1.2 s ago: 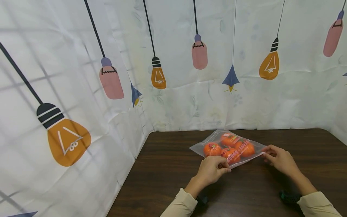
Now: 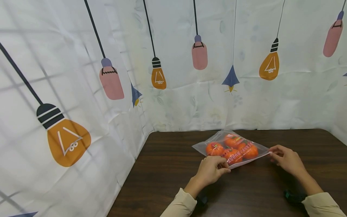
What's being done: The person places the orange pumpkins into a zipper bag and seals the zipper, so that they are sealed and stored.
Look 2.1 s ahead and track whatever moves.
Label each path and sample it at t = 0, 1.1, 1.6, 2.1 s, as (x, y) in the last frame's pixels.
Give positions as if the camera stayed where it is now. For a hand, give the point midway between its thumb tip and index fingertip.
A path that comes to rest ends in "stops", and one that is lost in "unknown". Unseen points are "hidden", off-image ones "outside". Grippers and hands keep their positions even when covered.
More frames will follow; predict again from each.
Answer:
left hand: (226, 172) (227, 174) (232, 181) unknown
right hand: (266, 154) (268, 154) (256, 154) unknown

